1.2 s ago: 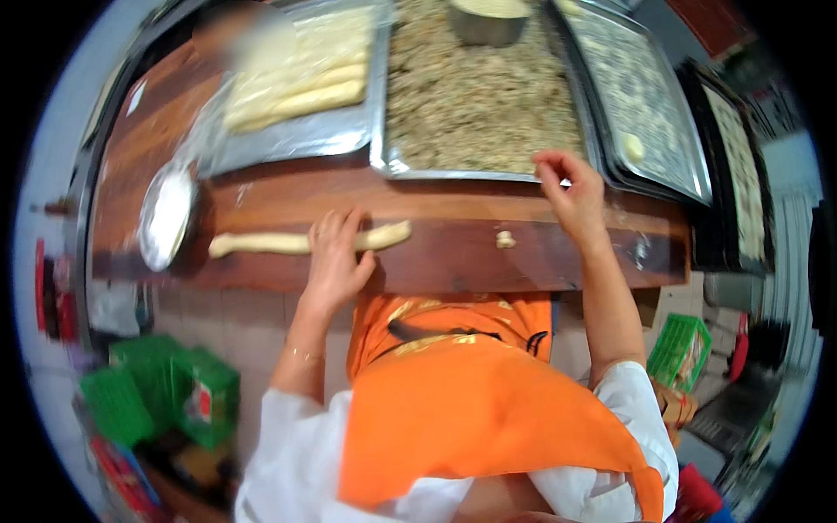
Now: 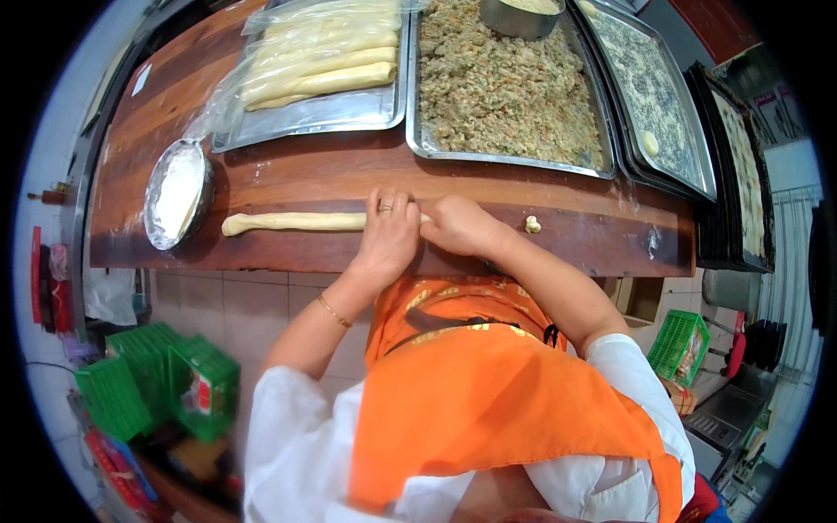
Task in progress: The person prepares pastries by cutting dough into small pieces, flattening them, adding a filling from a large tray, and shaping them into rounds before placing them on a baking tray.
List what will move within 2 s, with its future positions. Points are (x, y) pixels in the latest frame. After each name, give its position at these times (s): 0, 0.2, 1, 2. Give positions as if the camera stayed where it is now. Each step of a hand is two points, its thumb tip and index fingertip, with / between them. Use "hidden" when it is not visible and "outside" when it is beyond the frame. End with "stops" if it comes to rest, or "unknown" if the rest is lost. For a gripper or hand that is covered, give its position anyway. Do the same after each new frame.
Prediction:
long dough rope: (332, 222) (338, 221) (360, 219) (319, 221)
left hand: (408, 221)/(412, 211) (411, 221)/(410, 201) (460, 215)/(458, 205) (354, 240)/(358, 195)
right hand: (422, 226)/(424, 220) (429, 207)/(421, 218) (492, 235)/(495, 223) (422, 227)/(418, 206)

